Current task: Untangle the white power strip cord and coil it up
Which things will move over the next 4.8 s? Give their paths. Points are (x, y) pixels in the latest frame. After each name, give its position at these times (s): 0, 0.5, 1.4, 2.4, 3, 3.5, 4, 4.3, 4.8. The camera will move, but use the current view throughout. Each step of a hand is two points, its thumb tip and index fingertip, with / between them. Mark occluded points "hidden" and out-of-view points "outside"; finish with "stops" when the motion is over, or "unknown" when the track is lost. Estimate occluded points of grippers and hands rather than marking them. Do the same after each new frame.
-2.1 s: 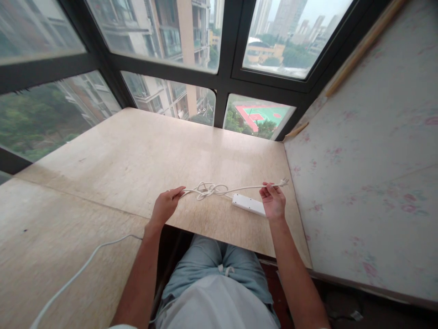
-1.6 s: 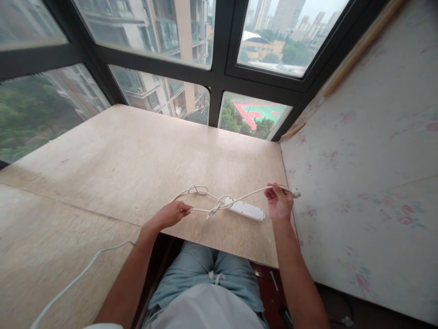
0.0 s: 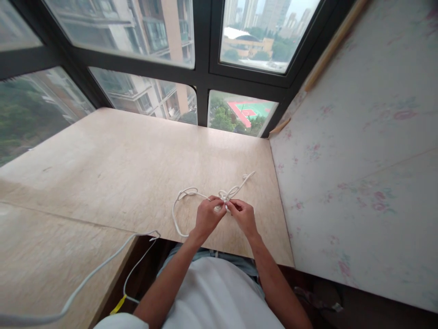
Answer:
left hand: (224, 205)/(227, 204) (221, 205)/(222, 205) (218, 206)/(219, 207) (215, 208)/(215, 210) (222, 205)/(220, 205) (215, 209)/(215, 211) (222, 205)/(221, 206) (213, 211)/(215, 211) (219, 214)/(215, 209)
right hand: (227, 203)/(225, 203) (231, 200)/(228, 202) (230, 200)/(228, 205) (230, 201)/(227, 204) (228, 200)/(225, 203) (231, 198)/(229, 202) (227, 200)/(224, 204) (234, 197)/(232, 202) (230, 202)/(227, 206)

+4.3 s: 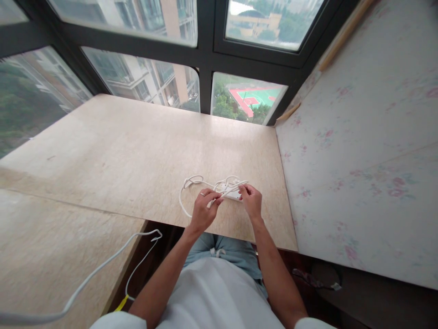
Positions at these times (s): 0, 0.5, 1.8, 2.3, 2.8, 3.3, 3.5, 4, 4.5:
left hand: (221, 198)/(222, 198) (226, 202)/(222, 197) (203, 205)/(206, 210) (184, 178)/(188, 182) (235, 209)/(237, 215) (221, 212)/(217, 209) (219, 203)/(217, 212) (221, 199)/(220, 192) (212, 195)/(212, 192)
right hand: (241, 185)/(238, 190) (236, 190)/(233, 194) (235, 188)/(233, 191) (232, 191)/(230, 193) (247, 199)/(237, 186) (268, 190)/(264, 193) (269, 195)/(266, 195) (230, 209)/(229, 206) (212, 199)/(211, 199)

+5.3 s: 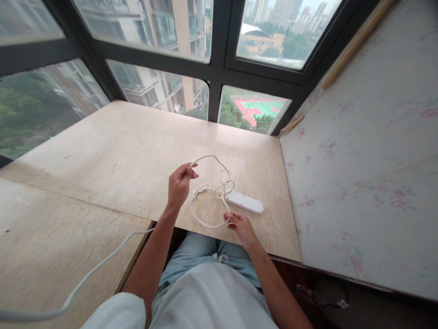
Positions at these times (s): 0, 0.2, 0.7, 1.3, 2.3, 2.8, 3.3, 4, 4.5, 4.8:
white power strip with cord: (243, 202) (243, 201) (242, 201) (238, 199) (241, 201) (237, 198) (235, 201) (234, 200) (236, 199) (237, 199)
left hand: (192, 168)/(196, 166) (176, 153)/(182, 153) (131, 152)/(135, 157) (175, 160)/(181, 165) (172, 165)/(175, 164) (190, 169)/(188, 164) (226, 190)/(227, 192) (222, 193)/(224, 195) (221, 190)/(223, 193) (224, 191)/(227, 195)
right hand: (227, 214)/(225, 215) (233, 210)/(231, 210) (256, 184)/(255, 185) (250, 188)/(248, 179) (239, 174)/(239, 172) (241, 181)/(241, 180) (227, 195)/(227, 192) (228, 195)/(227, 197) (245, 202)/(242, 201) (235, 192)/(234, 188)

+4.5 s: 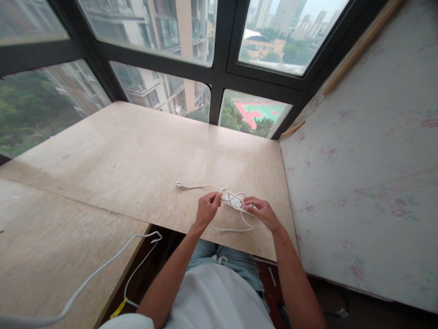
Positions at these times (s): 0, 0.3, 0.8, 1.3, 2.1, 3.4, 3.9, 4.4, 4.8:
left hand: (221, 194)/(223, 197) (224, 195)/(227, 198) (216, 190)/(219, 194) (219, 191)/(222, 195) (213, 191)/(216, 195) (248, 217)/(246, 215) (202, 196)/(205, 199) (171, 189)/(175, 192) (164, 185)/(169, 185)
right hand: (245, 207)/(242, 206) (235, 196)/(234, 193) (249, 198)/(248, 196) (246, 200)/(246, 188) (274, 188)/(272, 185) (279, 176)/(279, 174) (283, 168)/(286, 167) (284, 174)/(288, 171) (283, 177)/(286, 172)

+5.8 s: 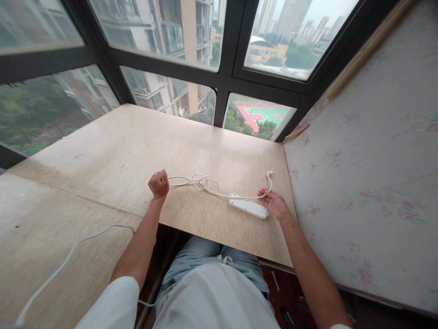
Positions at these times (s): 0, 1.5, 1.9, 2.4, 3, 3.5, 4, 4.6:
left hand: (162, 171)/(166, 180) (179, 182)/(179, 186) (207, 200)/(205, 194) (207, 196)/(207, 197) (203, 201)/(208, 190) (223, 205)/(218, 207) (134, 181)/(142, 189) (122, 148)/(135, 154)
right hand: (264, 192)/(265, 190) (230, 197)/(228, 199) (230, 197)/(228, 200) (239, 192)/(237, 195) (237, 190)/(236, 192) (242, 190)/(239, 192) (243, 189)/(241, 193) (229, 220)/(227, 222)

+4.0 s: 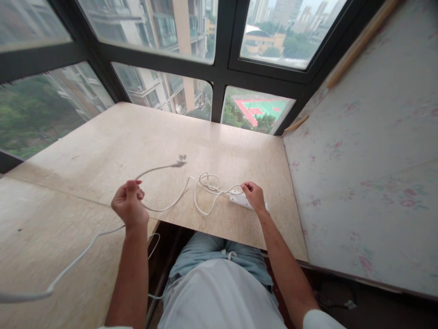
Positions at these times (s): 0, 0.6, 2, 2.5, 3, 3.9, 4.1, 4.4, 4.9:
white power strip with cord: (243, 200) (245, 202) (272, 196) (276, 194) (275, 199) (258, 201) (257, 200) (263, 201) (261, 202)
left hand: (132, 180)/(141, 188) (117, 147)/(132, 152) (56, 146)/(69, 148) (125, 171)/(130, 172) unknown
right hand: (243, 184)/(241, 187) (230, 215)/(228, 217) (269, 183)/(271, 178) (279, 185)/(281, 180) (274, 193)/(280, 182) (255, 206)/(255, 193) (253, 206)/(251, 192) (240, 205)/(240, 200) (244, 204)/(243, 207)

